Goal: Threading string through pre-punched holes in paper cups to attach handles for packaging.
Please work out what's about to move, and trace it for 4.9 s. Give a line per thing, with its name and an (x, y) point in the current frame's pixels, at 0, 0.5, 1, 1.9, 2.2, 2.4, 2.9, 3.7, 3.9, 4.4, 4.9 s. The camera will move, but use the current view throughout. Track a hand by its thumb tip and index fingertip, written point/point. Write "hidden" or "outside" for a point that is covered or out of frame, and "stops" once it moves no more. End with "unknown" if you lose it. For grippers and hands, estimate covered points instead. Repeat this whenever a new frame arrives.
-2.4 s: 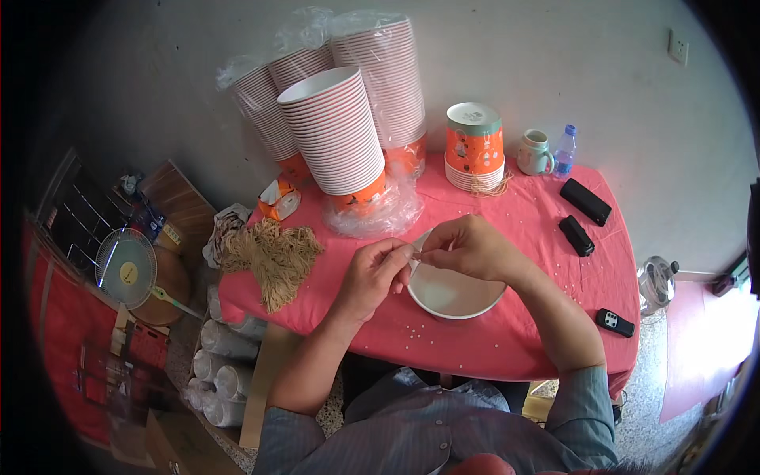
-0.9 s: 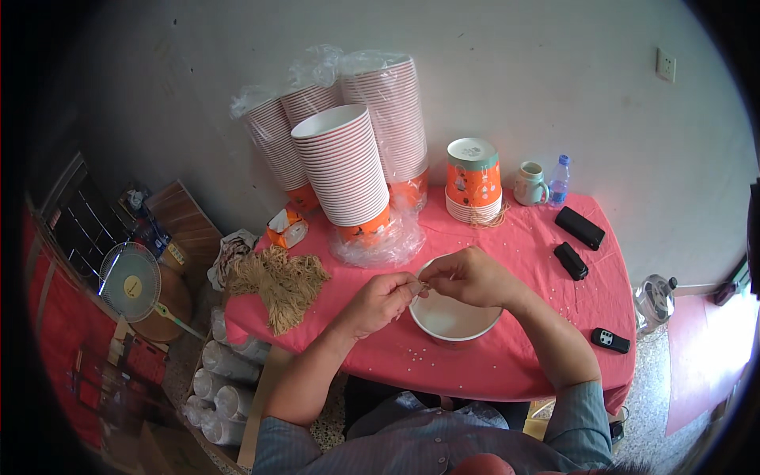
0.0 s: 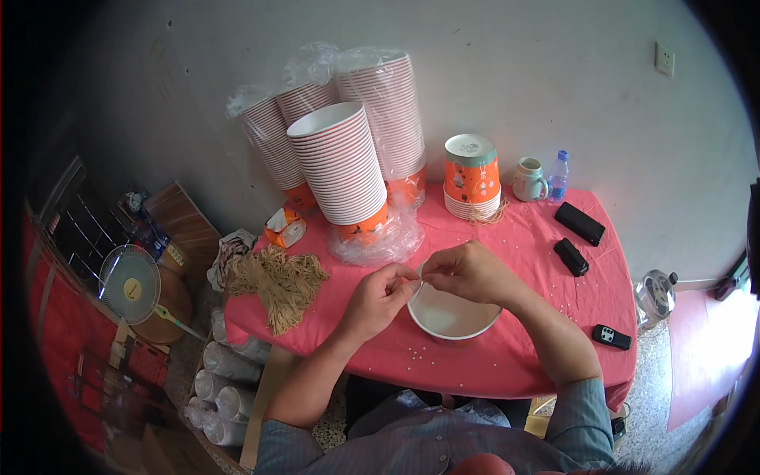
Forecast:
orange paper cup: (454, 304) (454, 304) (454, 304) (454, 304) (454, 304) (454, 304) (454, 304) (454, 304) (454, 304) (454, 304) (443, 289)
piece of tan string: (420, 280) (421, 280) (420, 280) (415, 276) (417, 277) (418, 277) (410, 277) (411, 277) (408, 275) (433, 269) (439, 255)
left hand: (416, 283)/(418, 276) (415, 283)/(418, 280) (414, 281)/(419, 277) (409, 275)/(412, 275) (407, 271)/(409, 274) (404, 272)/(405, 273) (400, 272)/(402, 274) (393, 277)/(394, 281) (386, 278)/(388, 282) (430, 276)/(429, 266) (395, 282)/(394, 278)
right hand: (434, 280)/(428, 274) (438, 277)/(433, 271) (433, 285)/(419, 268) (431, 289)/(424, 286) (436, 288)/(431, 279) (442, 286)/(435, 277) (433, 286)/(421, 276) (438, 282)/(437, 279) (441, 276)/(440, 276) (442, 271)/(440, 275) (489, 234)/(489, 236)

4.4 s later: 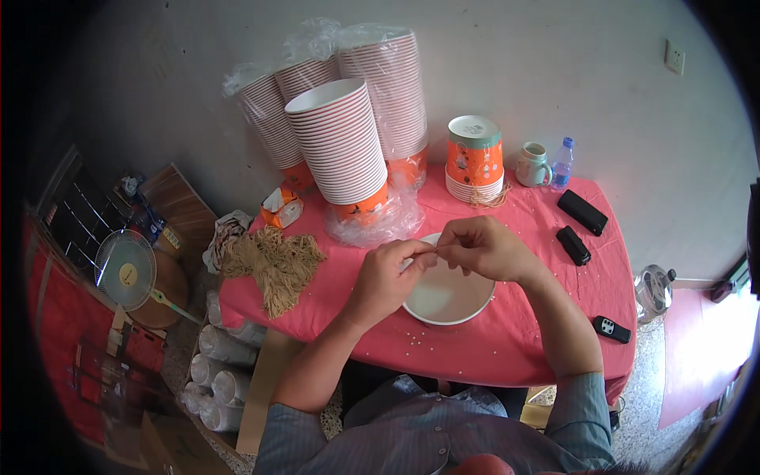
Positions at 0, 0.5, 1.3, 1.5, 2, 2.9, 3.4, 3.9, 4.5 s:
orange paper cup: (448, 287) (445, 272) (445, 286) (445, 290) (451, 294) (449, 265) (410, 283) (427, 249) (451, 196)
piece of tan string: (435, 251) (440, 237) (410, 268) (411, 268) (414, 275) (419, 282) (409, 242) hidden hidden
left hand: (431, 258)/(431, 247) (394, 264)/(394, 259) (402, 280)/(407, 275) (398, 276)/(406, 272) (407, 282)/(415, 277) (413, 286)/(414, 281) (378, 233)/(377, 230) (367, 228)/(384, 222) (388, 274)/(376, 257)
right hand: (444, 254)/(441, 257) (493, 217)/(492, 218) (419, 258)/(418, 264) (421, 257)/(419, 265) (420, 260)/(415, 265) (435, 270)/(425, 267) (460, 286)/(444, 252) (453, 236)/(454, 220) (488, 181)/(485, 172)

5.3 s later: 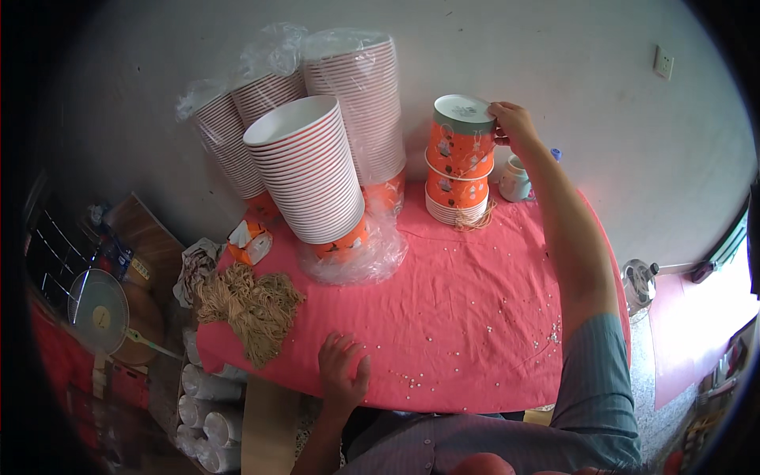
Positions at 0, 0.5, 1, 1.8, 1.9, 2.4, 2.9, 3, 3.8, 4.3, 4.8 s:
orange paper cup: (461, 138) (457, 164) stops
orange paper cup: (292, 122) (292, 122) (292, 122) (292, 122) (292, 122) (278, 121) (263, 114) (252, 63) (408, 297) (416, 313) (465, 335)
piece of tan string: (474, 175) (474, 212) (474, 212) hidden hidden hidden hidden hidden hidden hidden hidden
piece of tan string: hidden hidden hidden hidden hidden hidden hidden hidden hidden (261, 288) (378, 277)
left hand: (368, 358)/(362, 346) (370, 359)/(362, 348) (371, 359)/(365, 347) (293, 231)/(281, 207) (280, 195)/(265, 167) (268, 165)/(269, 139) (261, 168)/(266, 144) (263, 175)/(266, 147) (250, 299)/(252, 293) (257, 289)/(256, 285) (367, 282)/(373, 287)
right hand: (492, 109)/(486, 111) (485, 132)/(479, 133) (490, 132)/(492, 125) (435, 142)/(430, 135) (389, 117)/(388, 113) (303, 126)/(310, 121) (293, 92)/(289, 84) (318, 26)/(311, 17) (471, 303)/(458, 299) (466, 307)/(462, 305) (461, 292)/(455, 285)

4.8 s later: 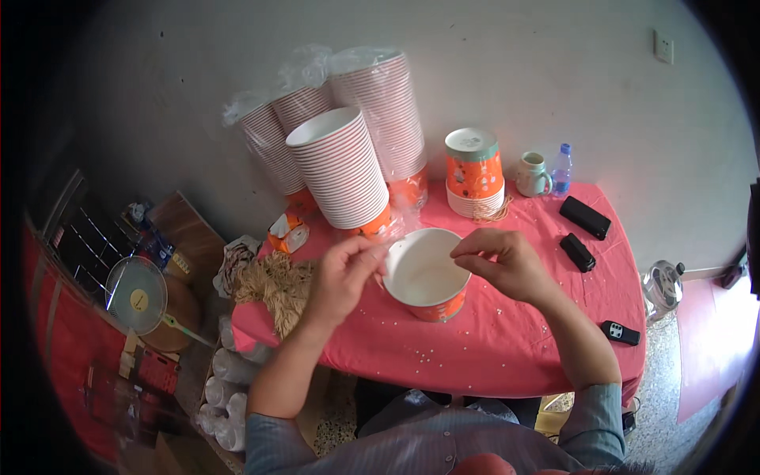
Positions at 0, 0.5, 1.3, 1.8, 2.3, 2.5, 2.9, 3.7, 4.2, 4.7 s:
piece of tan string: (389, 247) (450, 260) (451, 255) (452, 249) (454, 258) (453, 262) (460, 248) (443, 258) stops
left hand: (379, 249)/(386, 256) (446, 252)/(458, 264) (449, 244)/(443, 251) (445, 239)/(439, 256) (450, 256)/(444, 270) (450, 262)/(445, 272) (450, 298)/(445, 283) (430, 277)/(428, 254) (436, 282)/(431, 257) (446, 282)/(438, 251)
right hand: (463, 265)/(458, 259) (463, 251)/(448, 248) (462, 258)/(457, 253) (456, 257)/(453, 257) (460, 259)/(457, 262) (462, 262)/(460, 264) (472, 246)/(469, 249) (451, 265)/(453, 260) stops

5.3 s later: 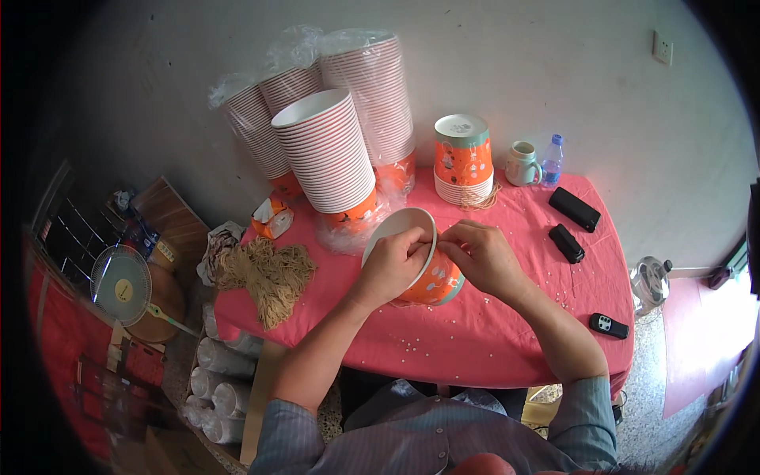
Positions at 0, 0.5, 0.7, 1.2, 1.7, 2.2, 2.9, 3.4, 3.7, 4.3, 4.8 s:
piece of tan string: (436, 242) (444, 233) (458, 251) (458, 243) (460, 266) (468, 297) (466, 226) (472, 221) (461, 262) stops
left hand: (429, 247)/(431, 243) (405, 223)/(403, 219) (442, 227)/(443, 220) (455, 237)/(463, 228) (443, 224)/(444, 229) (440, 216)/(440, 222) (466, 245)/(466, 250) (458, 234)/(456, 242) (451, 225)/(451, 233) (446, 229)/(442, 239) (450, 232)/(451, 237)
right hand: (444, 247)/(445, 241) (462, 237)/(458, 224) (456, 238)/(451, 229) (460, 213)/(452, 222) (489, 238)/(472, 215) (450, 283)/(454, 272) (480, 202)/(472, 215) (489, 200)/(491, 189) (475, 232)/(472, 220) (477, 223)/(478, 222) (467, 252)/(465, 249)

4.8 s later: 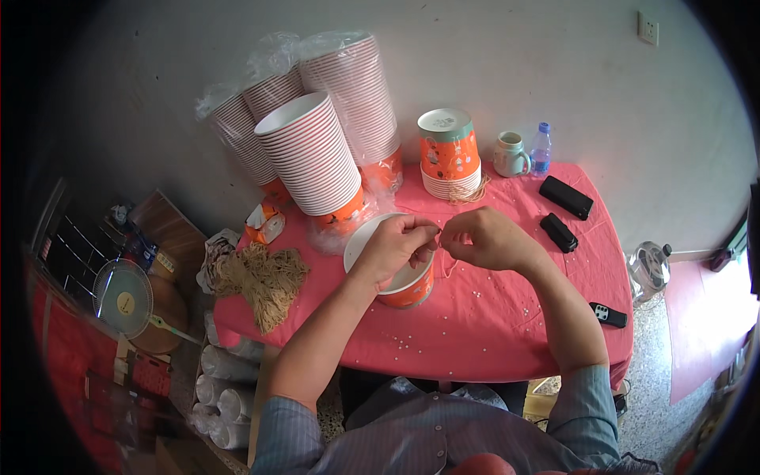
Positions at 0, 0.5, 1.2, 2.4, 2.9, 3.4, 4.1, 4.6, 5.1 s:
left hand: (434, 228)/(437, 233) (426, 242)/(426, 249) (426, 241)/(434, 245) (416, 236)/(426, 241) (419, 237)/(426, 248) (421, 237)/(427, 248) (425, 247)/(432, 253) (422, 243)/(431, 251) (428, 247)/(433, 257)
right hand: (452, 247)/(451, 244) (469, 218)/(469, 217) (439, 238)/(438, 235) (437, 242)/(435, 235) (440, 232)/(437, 227) (439, 232)/(435, 224) (436, 235)/(433, 229) (440, 232)/(437, 224) (438, 237)/(437, 232)

